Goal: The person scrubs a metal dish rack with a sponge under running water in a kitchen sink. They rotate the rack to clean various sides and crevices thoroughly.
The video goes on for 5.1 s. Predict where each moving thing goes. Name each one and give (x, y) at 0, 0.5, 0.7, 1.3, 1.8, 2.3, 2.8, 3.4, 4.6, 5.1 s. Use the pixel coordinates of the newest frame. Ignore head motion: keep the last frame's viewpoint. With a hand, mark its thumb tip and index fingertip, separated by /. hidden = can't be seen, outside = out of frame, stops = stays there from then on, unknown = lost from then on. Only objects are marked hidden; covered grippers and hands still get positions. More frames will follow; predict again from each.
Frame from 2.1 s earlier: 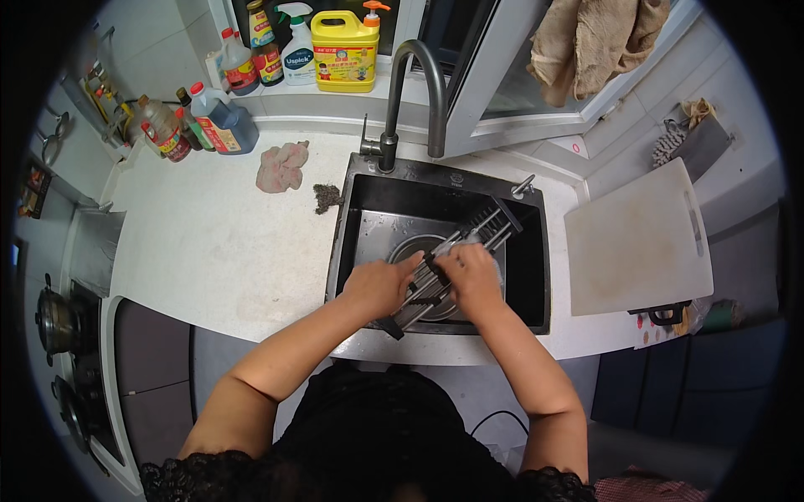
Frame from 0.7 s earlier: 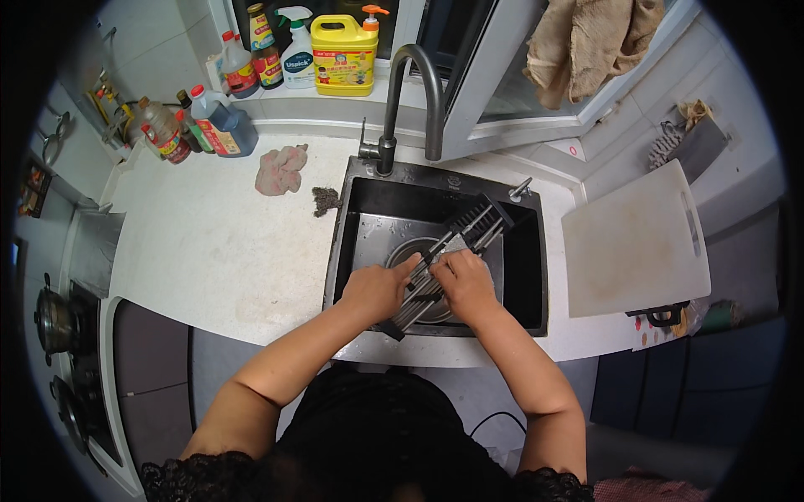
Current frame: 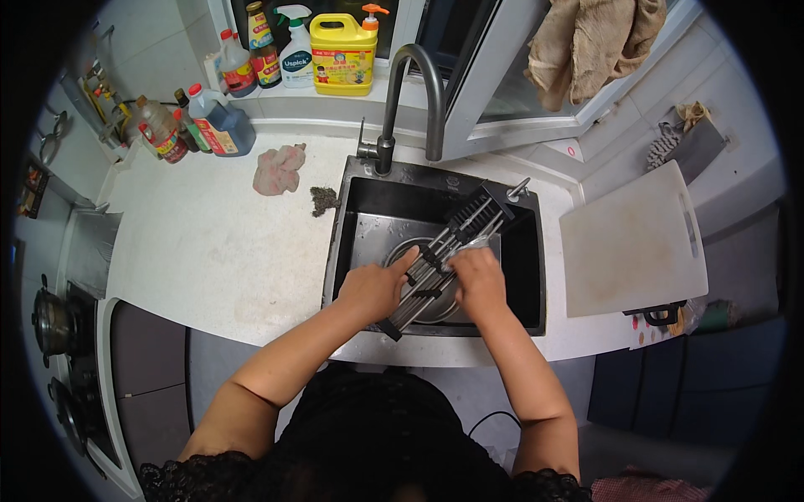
black and steel dish rack: (441, 257) (444, 251) (444, 250) (438, 239) (428, 244) (419, 251) (409, 247) (366, 222) (392, 241) (385, 236)
silver-gray scouring sponge: (472, 251) (453, 261) (461, 260) (448, 256) (432, 292) (451, 272) (463, 245) (433, 265) (449, 265) (465, 270)
left hand: (403, 281)/(415, 252) (403, 280)/(417, 252) (401, 280)/(416, 250) (407, 267)/(405, 239) (406, 287)/(406, 271) (416, 291)/(414, 268) (437, 292)/(431, 278) (431, 299)/(430, 282) (396, 249)/(400, 237) (382, 255)/(387, 242)
right hand: (463, 280)/(454, 264) (444, 301)/(432, 286) (454, 295)/(443, 283) (440, 278)/(429, 258) (434, 293)/(431, 285) (448, 272)/(448, 267) (456, 245)/(457, 237) (424, 266)/(435, 253) (442, 279)/(441, 270) (450, 291)/(449, 281)

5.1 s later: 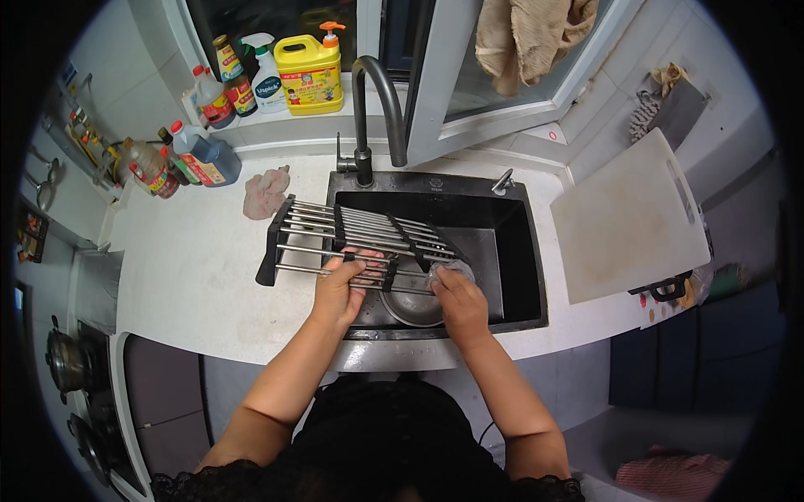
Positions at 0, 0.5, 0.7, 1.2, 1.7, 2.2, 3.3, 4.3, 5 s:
black and steel dish rack: (366, 245) (368, 245) (362, 243) (354, 244) (350, 246) (350, 246) (352, 242) (355, 249) (349, 241)
silver-gray scouring sponge: (450, 269) (449, 272) (464, 256) (423, 275) (422, 282) (404, 269) (409, 277) stops
left hand: (365, 264)/(368, 250) (366, 265)/(371, 251) (363, 265)/(366, 251) (362, 276)/(364, 247) (362, 286)/(368, 252) (368, 299)/(378, 269) (357, 295)/(361, 245) (358, 306)/(368, 275) (360, 288)/(366, 260)
right hand: (438, 291)/(435, 282) (454, 284)/(449, 275) (465, 269)/(465, 260) (430, 284)/(428, 268) (423, 287)/(416, 275) (409, 271)/(406, 259) (412, 285)/(404, 276) (403, 280)/(401, 269) (405, 287)/(401, 274)

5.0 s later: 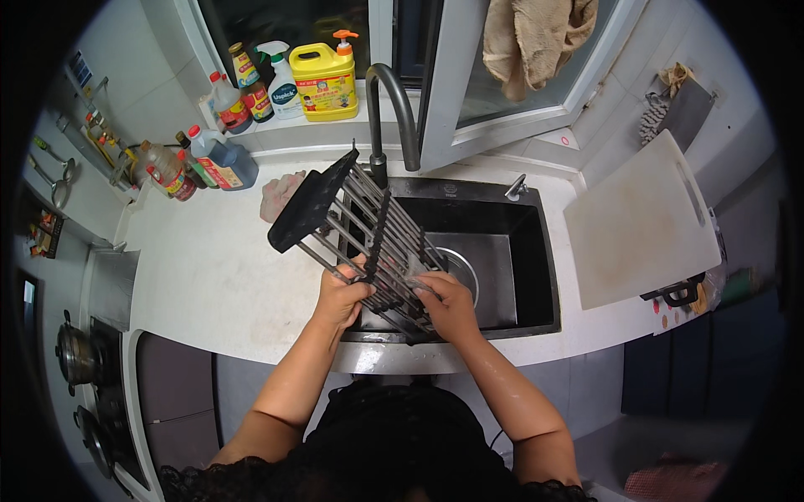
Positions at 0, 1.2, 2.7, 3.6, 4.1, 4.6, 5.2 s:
black and steel dish rack: (362, 245) (365, 252) (358, 246) (370, 259) (376, 261) (373, 266) (367, 253)
silver-gray scouring sponge: (418, 279) (408, 278) (423, 296) (421, 300) (412, 271) (426, 291) (397, 263)
left hand: (372, 291)/(378, 263) (376, 295)/(383, 270) (370, 294)/(381, 265) (374, 301)/(383, 274) (374, 304)/(380, 275) (367, 290)/(370, 267) (377, 263)/(373, 246)
right hand: (417, 290)/(413, 277) (405, 286)/(412, 279) (415, 301)/(421, 293) (408, 286)/(409, 285) (399, 269)/(403, 263) (405, 266)/(408, 248) (402, 282)/(392, 262)

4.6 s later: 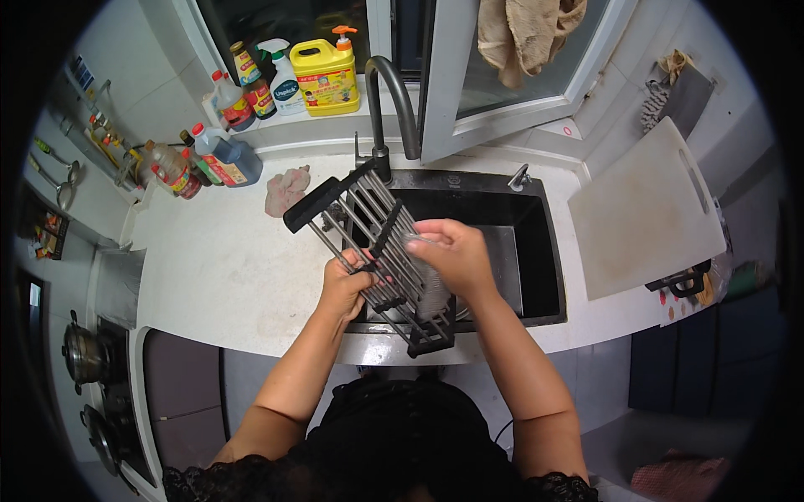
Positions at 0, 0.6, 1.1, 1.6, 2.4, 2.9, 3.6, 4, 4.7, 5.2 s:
black and steel dish rack: (377, 255) (371, 242) (378, 245) (370, 244) (373, 254) (364, 244) (370, 246) (362, 242) (362, 228) (367, 235)
silver-gray scouring sponge: (430, 279) (401, 251) (419, 263) (443, 257) (444, 260) (476, 238) (470, 237) (463, 240) (466, 259) (459, 276)
left hand: (371, 279)/(375, 256) (381, 252)/(377, 235) (376, 243)/(367, 229) (359, 238)/(348, 225) (360, 238)/(348, 230) (349, 241)/(334, 224) (354, 248)/(344, 226) (348, 243)/(339, 217) (343, 260)/(347, 221) (339, 277)/(338, 252)
right hand: (409, 254)/(411, 237) (406, 271)/(396, 250) (421, 277)/(418, 262) (435, 263)/(444, 255) (437, 272)/(435, 249) (471, 251)/(472, 233) (467, 244)/(466, 230) (461, 244)/(461, 230) (459, 259)/(464, 254) (457, 266)/(456, 263)

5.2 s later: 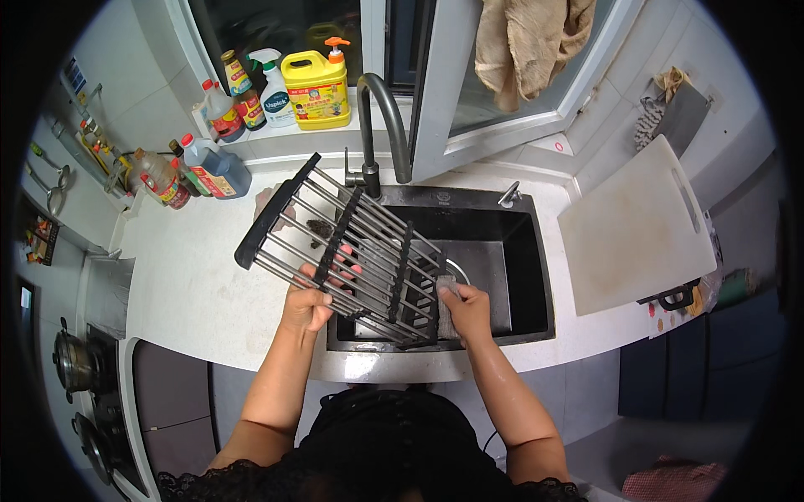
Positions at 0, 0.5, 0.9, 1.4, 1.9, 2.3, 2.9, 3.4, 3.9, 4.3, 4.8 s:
black and steel dish rack: (354, 256) (370, 254) (396, 251) (415, 262) (415, 258) (424, 269) (413, 258) (418, 261) (423, 264) stops
silver-gray scouring sponge: (447, 295) (477, 268) (505, 265) (519, 255) (531, 253) (443, 249) (409, 266) (438, 264) (442, 257) (438, 265) (424, 276)
left hand: (327, 301)/(326, 276) (359, 338)/(371, 307) (272, 249)/(334, 246) (350, 290)/(321, 239) (323, 280)/(300, 228) (374, 297)/(330, 253) (374, 300)/(327, 254) unknown
right hand: (445, 285)/(444, 283) (463, 257)/(469, 250) (494, 251)/(505, 237) (514, 236)/(525, 216) (530, 233)/(544, 214) (429, 256)/(442, 232) (403, 293)/(399, 263) (423, 281)/(422, 262) (433, 277)/(433, 259) (428, 287)/(426, 270) (414, 292)/(409, 276)

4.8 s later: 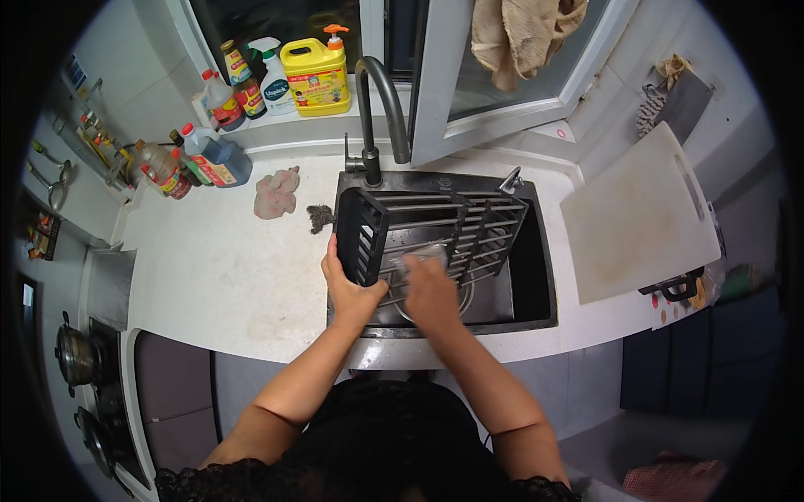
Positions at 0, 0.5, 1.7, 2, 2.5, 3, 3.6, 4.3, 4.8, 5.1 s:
silver-gray scouring sponge: (425, 260) (441, 259) (412, 277) (420, 273) (413, 285) (410, 277) (415, 274) (416, 280) (431, 269) (416, 273)
left hand: (379, 280)/(333, 234) (372, 268)/(333, 242) (379, 276)/(349, 245) (384, 274)/(355, 248) (383, 280)/(352, 240) (385, 275)/(350, 234) (386, 278)/(353, 243) (385, 280)/(353, 246) stops
right hand: (415, 276)/(410, 259) (434, 282)/(432, 263) (394, 302)/(384, 284) (404, 301)/(396, 280) (400, 304)/(395, 286) (396, 305)/(387, 282) (404, 307)/(390, 285) (407, 310)/(395, 285) (414, 304)/(404, 281) (407, 301)/(395, 280)

